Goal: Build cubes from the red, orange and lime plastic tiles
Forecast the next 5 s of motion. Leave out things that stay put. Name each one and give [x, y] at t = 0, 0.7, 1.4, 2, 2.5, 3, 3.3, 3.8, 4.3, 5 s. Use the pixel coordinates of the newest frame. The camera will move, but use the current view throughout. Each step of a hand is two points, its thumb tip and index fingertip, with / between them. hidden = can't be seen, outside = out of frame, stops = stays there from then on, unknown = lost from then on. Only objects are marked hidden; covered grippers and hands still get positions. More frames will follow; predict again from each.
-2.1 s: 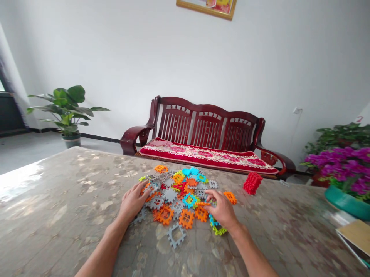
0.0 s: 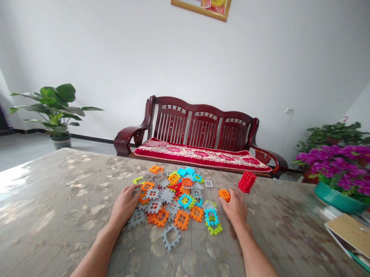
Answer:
orange plastic tile: [197, 213] [197, 213] [197, 213] [220, 192] [225, 193] stops
orange plastic tile: [182, 219] [182, 219] [182, 219] [182, 219] [182, 219] [182, 219] [182, 219] [182, 219] [181, 221] [200, 193]
right hand: [223, 197]/[229, 189] [204, 204]/[205, 205] [200, 219]/[195, 207] [219, 198]/[218, 185] [226, 195]/[230, 187] [225, 196]/[231, 187] [226, 197]/[232, 188] [224, 195]/[231, 188] [185, 229]/[179, 210] [203, 200]/[201, 185]

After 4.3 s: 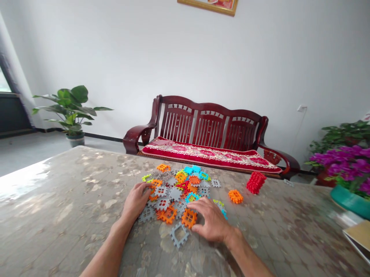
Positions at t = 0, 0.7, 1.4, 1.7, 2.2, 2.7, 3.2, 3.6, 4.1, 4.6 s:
orange plastic tile: [189, 219] [208, 192] [235, 193] stops
orange plastic tile: [168, 215] [168, 215] [168, 215] [168, 215] [168, 215] [168, 215] [167, 212] [172, 204] [194, 186] [195, 184]
right hand: [193, 227]/[187, 208] [210, 200]/[208, 184] [234, 195]/[241, 186] [233, 196]/[241, 187] [229, 193]/[233, 185] [172, 221]/[174, 209] [166, 222]/[171, 212] [180, 204]/[178, 206] [202, 187]/[198, 188] [206, 188]/[203, 188]

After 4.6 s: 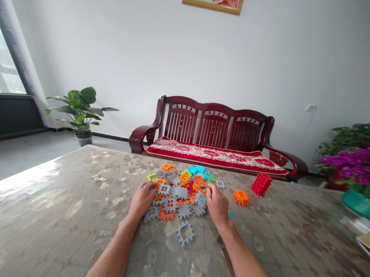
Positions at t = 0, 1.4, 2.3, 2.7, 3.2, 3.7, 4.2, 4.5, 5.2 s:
orange plastic tile: [199, 185] [196, 189] [233, 179] [248, 190] [242, 195] [242, 195] [240, 194] [240, 194] [249, 209]
left hand: [154, 189]/[157, 186] [169, 192]/[170, 187] [158, 183]/[159, 180] [152, 184]/[155, 181] [152, 184]/[154, 181] stops
right hand: [210, 189]/[207, 189] [199, 191]/[199, 188] [237, 182]/[236, 179] [253, 196]/[251, 190] [251, 201]/[248, 194] [242, 193]/[245, 189] [236, 196]/[245, 188] [237, 197]/[245, 188] [252, 199]/[256, 194]

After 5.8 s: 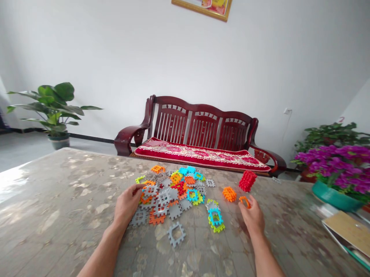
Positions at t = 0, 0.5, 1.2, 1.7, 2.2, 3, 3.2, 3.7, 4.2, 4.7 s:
orange plastic tile: [245, 202] [229, 190] [228, 192] [228, 193] [228, 193] hidden hidden hidden hidden hidden
orange plastic tile: [176, 178] [176, 178] [176, 178] [174, 177] [174, 177] [217, 182] [231, 188] [229, 191] [230, 194] [230, 194]
right hand: [240, 202]/[248, 195] [228, 191]/[234, 182] [214, 186]/[215, 179] [176, 182]/[177, 177] [176, 181]/[176, 173] [216, 186]/[218, 178] [232, 191]/[235, 184] [230, 194]/[232, 187] [236, 200]/[233, 179] [234, 198]/[221, 185]

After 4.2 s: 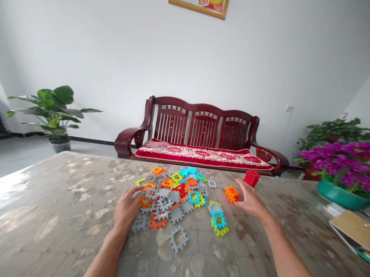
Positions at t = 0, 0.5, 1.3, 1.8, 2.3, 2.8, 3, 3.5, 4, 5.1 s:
left hand: [139, 193]/[142, 189] [140, 193]/[143, 189] [138, 194]/[142, 189] [145, 197]/[148, 191] [151, 200]/[153, 190] [152, 200]/[154, 191] [149, 199]/[153, 191] [148, 194]/[151, 192] unknown
right hand: [238, 201]/[235, 179] [237, 199]/[223, 186] [237, 201]/[224, 188] [210, 208]/[206, 202] [209, 208]/[204, 204] [206, 209]/[203, 205] [206, 210]/[202, 206] [209, 210]/[203, 208] [221, 199]/[213, 198] [216, 199]/[211, 200]

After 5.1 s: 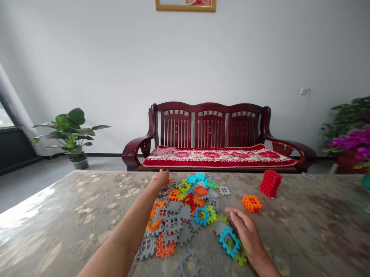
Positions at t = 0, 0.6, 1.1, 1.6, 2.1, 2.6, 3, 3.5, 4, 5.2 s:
orange plastic tile: [169, 182] [165, 183] [175, 181] [182, 194] [182, 194] [180, 192] [194, 195] [227, 207] [226, 211] [251, 198]
blue plastic tile: [230, 241] [230, 241] [230, 241] [222, 237] [212, 227] stops
left hand: [170, 180]/[168, 176] [164, 182]/[166, 177] [173, 181]/[176, 179] [172, 191]/[172, 179] [141, 211]/[141, 203] [143, 208]/[147, 202] [143, 209]/[148, 203] [144, 209]/[148, 203] stops
right hand: [231, 211]/[225, 211] [231, 211]/[225, 211] [230, 210]/[225, 211] [228, 210]/[224, 203] [207, 198]/[202, 191] [182, 198]/[182, 190] [205, 193]/[198, 190] [233, 217]/[226, 200] [229, 218]/[223, 201] [251, 201]/[257, 191]

